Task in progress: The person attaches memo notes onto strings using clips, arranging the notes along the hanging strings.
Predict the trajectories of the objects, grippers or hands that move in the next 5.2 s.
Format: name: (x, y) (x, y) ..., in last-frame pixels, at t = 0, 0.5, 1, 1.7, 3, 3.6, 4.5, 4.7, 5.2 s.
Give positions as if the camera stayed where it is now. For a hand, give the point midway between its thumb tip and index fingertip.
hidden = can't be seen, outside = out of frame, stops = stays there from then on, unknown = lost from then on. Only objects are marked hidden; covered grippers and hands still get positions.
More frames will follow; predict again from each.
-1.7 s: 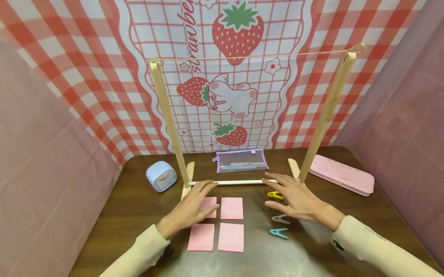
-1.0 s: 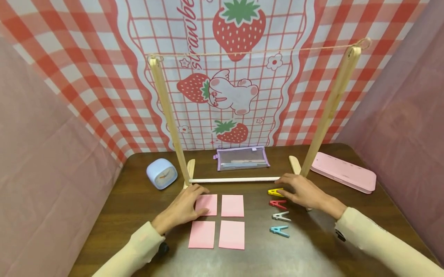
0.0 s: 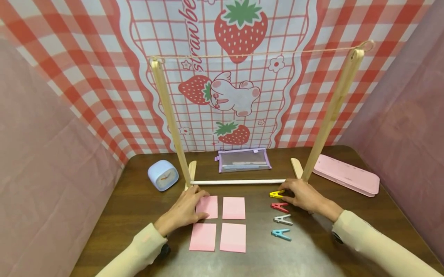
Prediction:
pink memo note: (207, 207) (207, 206) (207, 204) (208, 192) (211, 159) (208, 140) (193, 105) (192, 101) (190, 95)
yellow clip: (277, 195) (277, 189) (273, 186) (264, 184) (229, 141) (216, 109) (189, 51) (187, 48) (182, 44)
left hand: (208, 206) (209, 205) (208, 199) (205, 193) (206, 164) (203, 147) (190, 114) (189, 110) (188, 104)
right hand: (279, 195) (279, 191) (274, 188) (265, 184) (227, 143) (215, 110) (190, 46) (189, 40) (180, 34)

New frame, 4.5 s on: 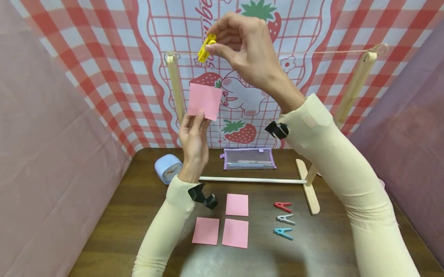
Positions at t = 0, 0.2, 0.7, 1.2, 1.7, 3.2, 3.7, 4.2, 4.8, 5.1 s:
pink memo note: (205, 102) (204, 97) (202, 92) (202, 90) (201, 89) (201, 90) (202, 88) (202, 83) stops
yellow clip: (206, 48) (204, 45) (199, 42) (199, 57) (199, 58) (199, 60) (199, 59) (199, 55) stops
left hand: (201, 110) (200, 106) (200, 100) (199, 97) (200, 96) (198, 97) (199, 97) (199, 102) (206, 116) (212, 129)
right hand: (207, 43) (206, 38) (198, 31) (196, 48) (196, 51) (193, 52) (192, 49) (212, 41) (246, 86) (262, 108)

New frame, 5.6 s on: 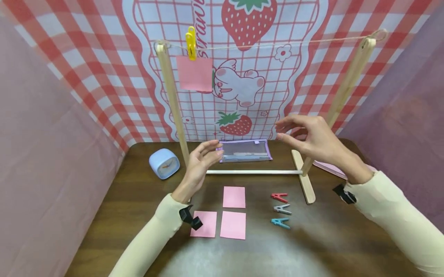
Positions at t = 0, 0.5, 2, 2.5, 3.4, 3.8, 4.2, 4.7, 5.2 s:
red clip: (279, 197) (279, 197) (280, 197) (279, 196) (279, 194) (279, 192) (279, 187) (277, 183) (275, 178)
left hand: (219, 147) (224, 167) (229, 194) (229, 193) (230, 195) (230, 195) (231, 195) (230, 191) (230, 187)
right hand: (276, 133) (286, 160) (281, 196) (281, 195) (283, 195) (282, 191) (280, 187) (278, 182) (276, 177)

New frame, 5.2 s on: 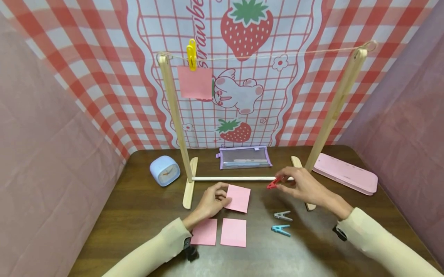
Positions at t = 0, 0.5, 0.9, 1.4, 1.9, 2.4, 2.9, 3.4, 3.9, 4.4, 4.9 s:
pink memo note: (237, 199) (235, 189) (233, 180) (232, 169) (229, 154) (230, 133) (231, 119) (230, 105) (231, 98) (232, 92) (231, 87)
red clip: (274, 183) (270, 177) (266, 163) (259, 149) (248, 129) (244, 104) (240, 81) (233, 54) (229, 47) (230, 46) (229, 57)
left hand: (230, 193) (230, 190) (228, 183) (228, 173) (224, 160) (225, 140) (226, 126) (226, 112) (226, 105) (226, 99) (226, 96)
right hand: (275, 183) (271, 175) (265, 162) (255, 149) (249, 131) (244, 105) (239, 83) (233, 50) (227, 37) (226, 36) (224, 47)

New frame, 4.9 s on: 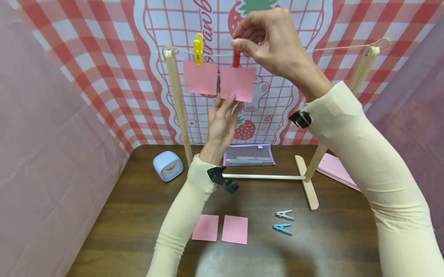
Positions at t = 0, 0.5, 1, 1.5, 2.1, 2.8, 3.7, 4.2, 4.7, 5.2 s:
left hand: (232, 93) (232, 91) (233, 92) (232, 95) (233, 102) (228, 120) (226, 147) (227, 161) (231, 178) (234, 202)
right hand: (232, 42) (233, 46) (233, 47) (235, 45) (244, 38) (261, 79) (285, 130) (291, 148) (293, 165) (292, 183)

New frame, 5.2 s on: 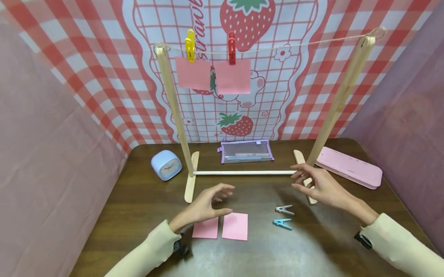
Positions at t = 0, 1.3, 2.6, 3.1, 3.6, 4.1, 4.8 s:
pink memo note: (235, 226) (236, 226) (237, 228) (238, 221) (237, 204) (239, 194) (243, 182)
white clip: (284, 210) (284, 210) (285, 203) (286, 201) (287, 199) (286, 193) (284, 177)
left hand: (233, 200) (233, 222) (234, 225) (235, 215) (231, 205) (232, 197) (236, 187)
right hand: (291, 178) (287, 208) (288, 203) (286, 200) (285, 197) (283, 191) (284, 178)

